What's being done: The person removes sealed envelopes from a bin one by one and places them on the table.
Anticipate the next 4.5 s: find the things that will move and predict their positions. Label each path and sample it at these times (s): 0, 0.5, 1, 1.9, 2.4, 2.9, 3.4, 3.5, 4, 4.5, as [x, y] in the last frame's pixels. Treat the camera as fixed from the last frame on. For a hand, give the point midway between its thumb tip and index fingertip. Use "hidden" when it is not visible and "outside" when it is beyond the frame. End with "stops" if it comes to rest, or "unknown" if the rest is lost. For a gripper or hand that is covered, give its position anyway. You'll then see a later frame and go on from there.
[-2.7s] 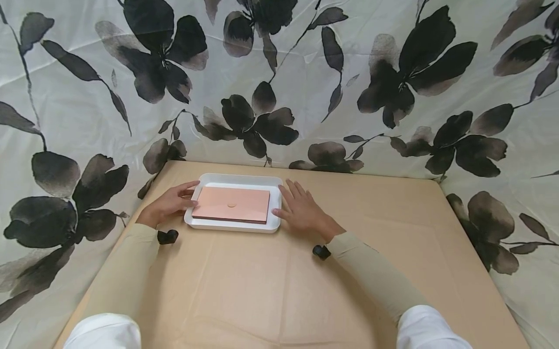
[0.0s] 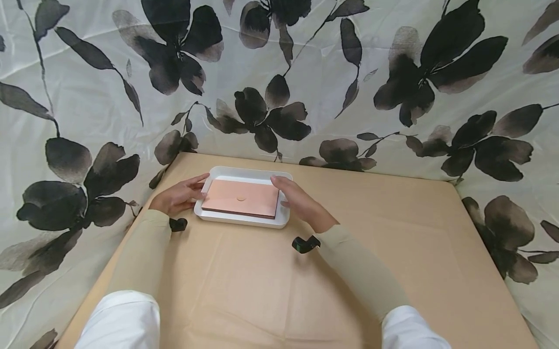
pink envelope: [241, 198] [241, 198] [240, 198] [240, 196] [239, 197] [238, 195] [240, 194] [241, 193] [247, 187] [253, 185]
right hand: [270, 177] [274, 177] [275, 175] [280, 176] [273, 183] [264, 188] [265, 188] [267, 187] [276, 183] [284, 181]

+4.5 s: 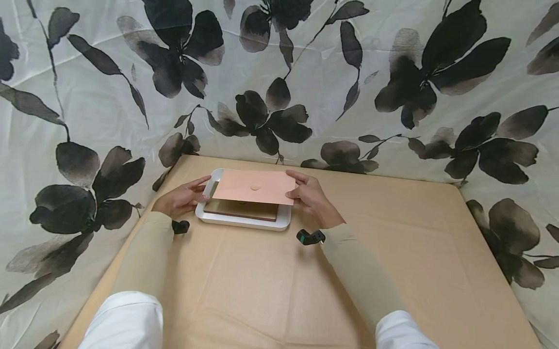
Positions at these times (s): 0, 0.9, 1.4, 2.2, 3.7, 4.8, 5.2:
pink envelope: [254, 187] [268, 184] [272, 185] [283, 186] [302, 186] [313, 187] [317, 188]
right hand: [285, 183] [298, 180] [303, 181] [313, 183] [331, 185] [342, 186] [346, 187]

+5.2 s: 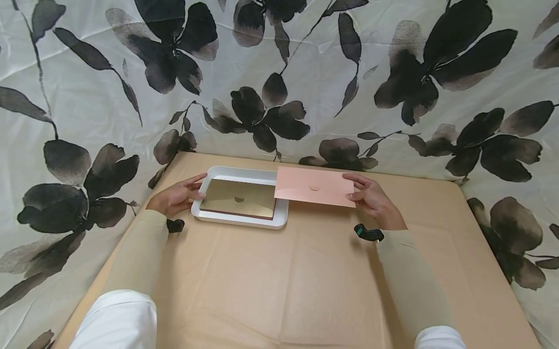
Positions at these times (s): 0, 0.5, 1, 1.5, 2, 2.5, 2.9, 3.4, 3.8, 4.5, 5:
pink envelope: [314, 186] [319, 187] [324, 185] [329, 185] [335, 185] [339, 186] [344, 187] [349, 187] [355, 188] [365, 188] [371, 187]
right hand: [344, 185] [349, 185] [353, 184] [358, 184] [363, 183] [368, 185] [373, 186] [378, 187] [384, 187] [394, 186] [401, 185]

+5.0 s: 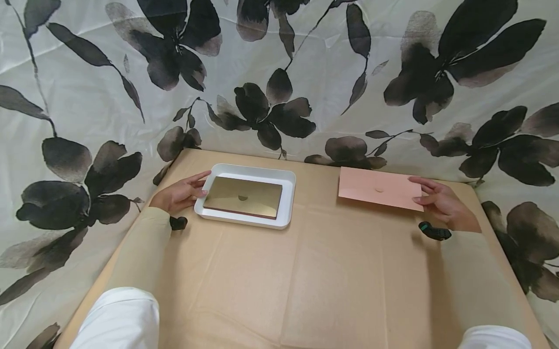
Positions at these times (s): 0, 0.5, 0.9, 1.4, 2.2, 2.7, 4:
pink envelope: [379, 188] [384, 189] [386, 190] [390, 191] [392, 190] [397, 190] [407, 190]
right hand: [411, 187] [415, 188] [418, 189] [421, 190] [425, 189] [430, 190] [439, 188]

